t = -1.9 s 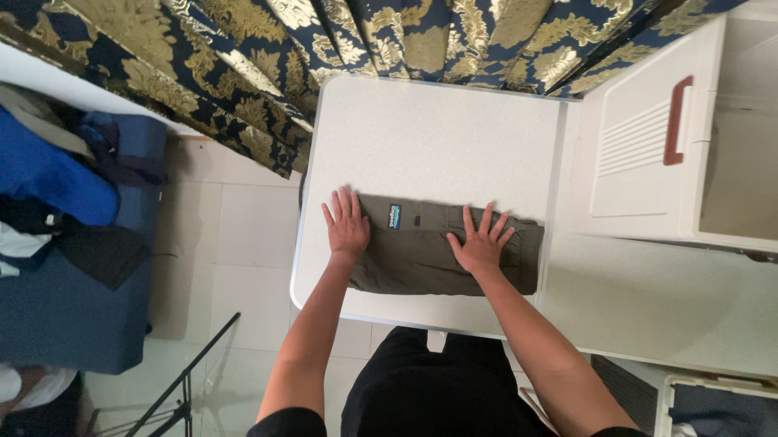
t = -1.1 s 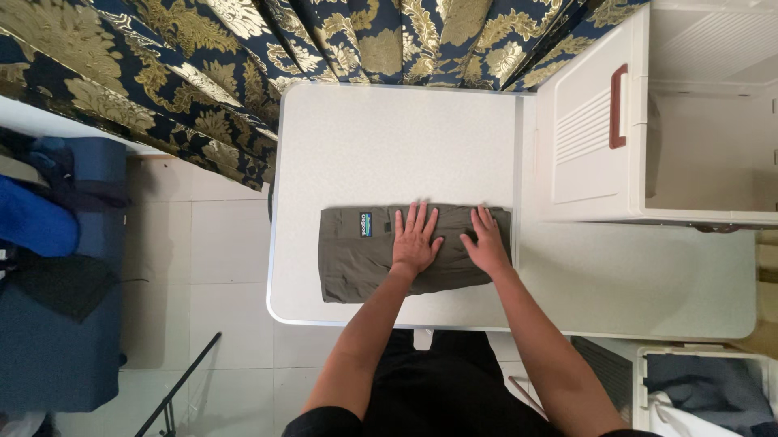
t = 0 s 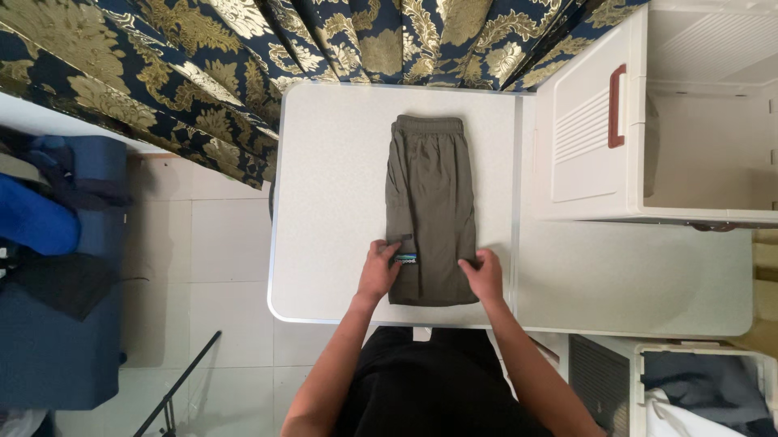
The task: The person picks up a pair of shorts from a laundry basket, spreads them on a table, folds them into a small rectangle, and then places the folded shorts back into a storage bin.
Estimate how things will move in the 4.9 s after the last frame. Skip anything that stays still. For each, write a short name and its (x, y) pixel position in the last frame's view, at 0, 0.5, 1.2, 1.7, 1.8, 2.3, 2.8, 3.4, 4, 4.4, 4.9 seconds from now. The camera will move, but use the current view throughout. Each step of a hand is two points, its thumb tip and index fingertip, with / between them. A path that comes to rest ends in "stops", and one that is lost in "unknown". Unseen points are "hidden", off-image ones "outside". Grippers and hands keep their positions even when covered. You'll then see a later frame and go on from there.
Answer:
olive green shorts: (432, 211) (436, 216) (424, 214) (424, 212) (426, 214) (433, 214) (434, 215) (437, 208) (434, 211) (436, 207) (440, 190)
left hand: (398, 262)/(396, 241) (414, 185)/(415, 184) (450, 125)/(453, 125) (453, 122)/(456, 119) (453, 123)/(456, 120) (456, 122)/(459, 120) (455, 122)/(459, 121) (414, 174)/(424, 169) (387, 261)/(398, 257) (392, 254)/(395, 246) (407, 230)/(400, 217)
right hand: (462, 259)/(477, 251) (478, 242)/(489, 238) (454, 210)/(458, 210) (456, 236)/(460, 239) (457, 243)/(462, 244) (479, 277)/(480, 273) (477, 294)/(485, 289) (494, 283)/(495, 270) (478, 265)/(460, 251) (481, 258)/(465, 246) (475, 237)/(479, 219)

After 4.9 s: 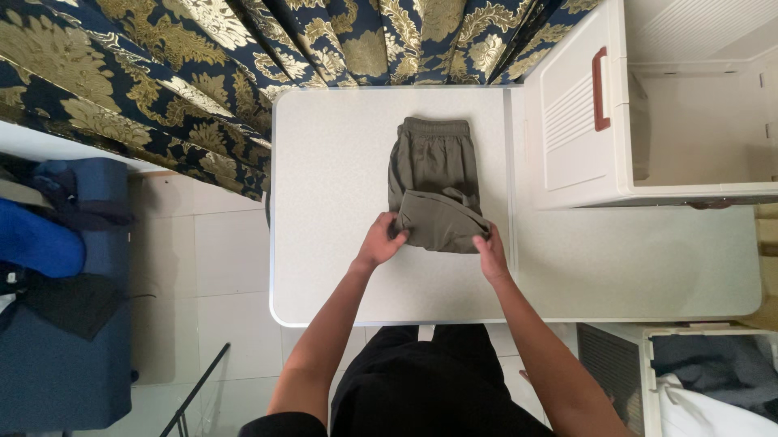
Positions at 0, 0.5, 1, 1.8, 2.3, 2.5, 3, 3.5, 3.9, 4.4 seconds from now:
left hand: (407, 232)/(399, 220) (414, 231)/(411, 215) (408, 220)/(403, 212) (405, 200)/(403, 201) (401, 200)/(401, 199) (403, 201)/(400, 192) (415, 193)/(418, 185) (419, 191)/(429, 180) (403, 244)/(392, 233) (403, 242)/(399, 244)
right hand: (475, 235)/(478, 216) (466, 239)/(472, 226) (468, 227)/(473, 222) (477, 205)/(487, 219) (476, 199)/(484, 210) (489, 190)/(491, 196) (486, 213)/(493, 218) (482, 198)/(490, 204) (488, 267)/(490, 259) (480, 239)/(479, 244)

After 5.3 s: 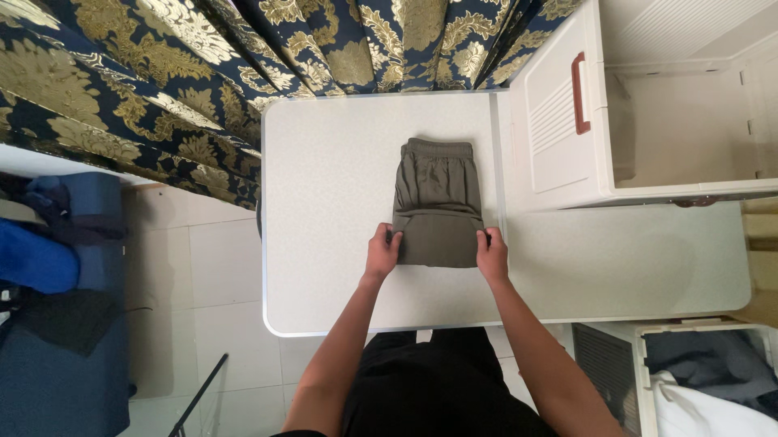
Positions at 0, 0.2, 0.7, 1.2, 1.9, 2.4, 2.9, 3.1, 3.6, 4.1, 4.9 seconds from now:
left hand: (399, 233)/(392, 231) (398, 222)/(393, 222) (430, 235)/(429, 211) (395, 229)/(409, 203) (394, 227)/(407, 215) (388, 220)/(403, 207) (397, 236)/(402, 227) (392, 239)/(395, 232) (391, 215)/(393, 214) (399, 200)/(396, 205) (405, 195)/(398, 210)
right hand: (479, 230)/(484, 233) (479, 221)/(484, 225) (457, 234)/(464, 213) (469, 226)/(462, 206) (490, 240)/(472, 214) (492, 226)/(477, 216) (468, 257)/(470, 234) (470, 255)/(468, 239) (477, 228)/(477, 237) (482, 211)/(480, 227) (480, 206)/(489, 211)

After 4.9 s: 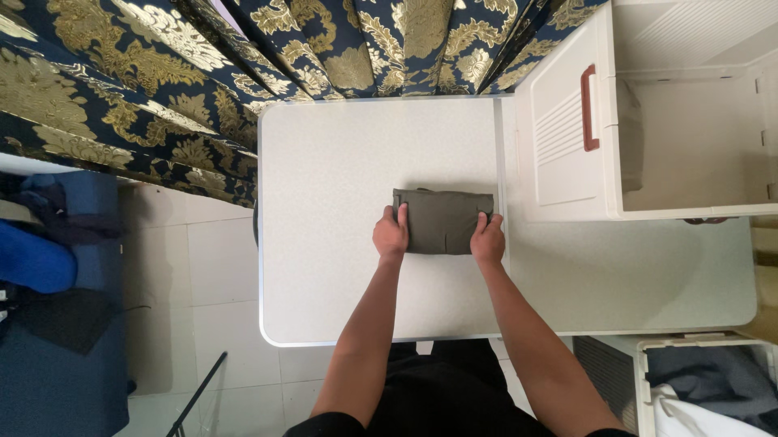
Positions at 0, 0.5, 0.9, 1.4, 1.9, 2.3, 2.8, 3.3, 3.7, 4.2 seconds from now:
olive green shorts: (442, 222) (445, 220) (442, 214) (434, 219) (436, 228) (441, 250) (437, 257) (434, 257) (435, 255) (439, 248)
left hand: (404, 204)/(397, 218) (402, 205)/(380, 196) (442, 216)/(442, 189) (434, 224)/(430, 190) (419, 222)/(401, 214) (435, 208)/(436, 194) (419, 208)/(415, 208) (415, 212)/(418, 207) (412, 209)/(414, 204) (434, 248)/(444, 230)
right hand: (481, 214)/(490, 218) (490, 225)/(510, 216) (444, 220)/(449, 194) (434, 227)/(448, 197) (494, 225)/(492, 213) (466, 210)/(462, 202) (470, 214)/(471, 214) (461, 219)/(458, 211) (463, 210)/(460, 207) (477, 279)/(476, 271)

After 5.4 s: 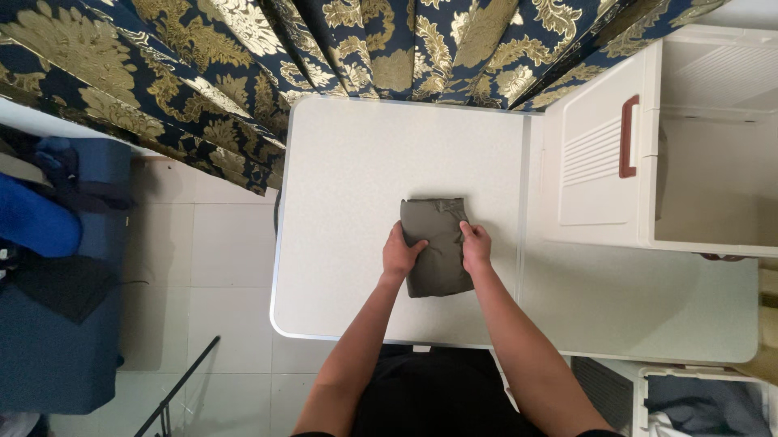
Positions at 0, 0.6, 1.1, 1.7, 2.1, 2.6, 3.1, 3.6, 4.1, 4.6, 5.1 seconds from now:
olive green shorts: (435, 246) (435, 260) (434, 262) (432, 262) (436, 258) (434, 255) (430, 249) (433, 258) (433, 256) (431, 255) (425, 268)
left hand: (426, 243)/(401, 221) (412, 224)/(409, 215) (412, 221)/(410, 213) (417, 219)/(417, 214) (418, 215)/(417, 211) (405, 201)/(400, 183) (425, 238)/(418, 212) (401, 217)/(396, 198) (404, 216)/(410, 211) (378, 242)/(378, 234) (405, 225)/(407, 225)
right hand: (461, 218)/(462, 225) (453, 219)/(454, 209) (458, 231)/(463, 217) (458, 228)/(464, 218) (465, 233)/(465, 234) (467, 217)/(481, 209) (428, 236)/(438, 211) (448, 239)/(457, 215) (458, 272)/(468, 255) (480, 260)/(484, 250) (462, 252)/(462, 244)

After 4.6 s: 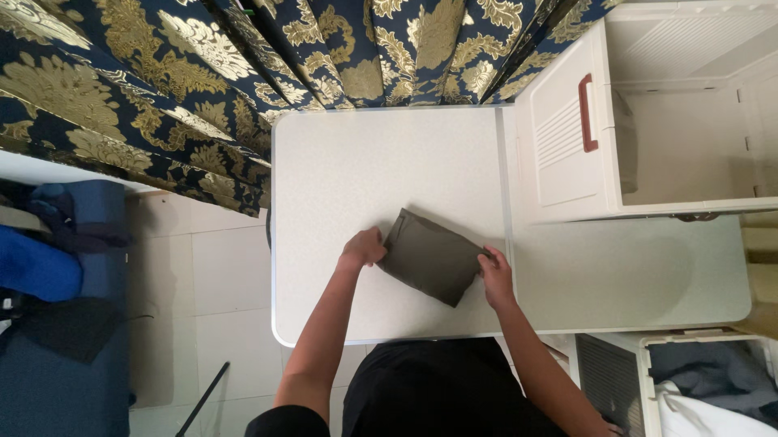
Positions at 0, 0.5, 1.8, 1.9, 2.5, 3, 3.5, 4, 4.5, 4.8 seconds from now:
olive green shorts: (432, 256) (427, 270) (414, 239) (416, 241) (394, 217) (438, 239) (440, 233) (438, 243) stops
left hand: (377, 250)/(377, 242) (402, 230)/(404, 229) (406, 253)/(378, 235) (408, 253)/(380, 237) (398, 248)/(393, 240) (438, 299)/(444, 285) (425, 244)/(404, 240) (413, 257)/(392, 237) (434, 266)/(407, 241) (419, 262)/(403, 238)
right hand: (479, 255)/(482, 244) (461, 249)/(460, 242) (449, 270)/(449, 261) (445, 266)/(449, 257) (427, 260)/(423, 249) (490, 246)/(495, 243) (464, 225)/(477, 225) (467, 251)/(483, 233) (434, 255)/(421, 229) (437, 242)/(420, 229)

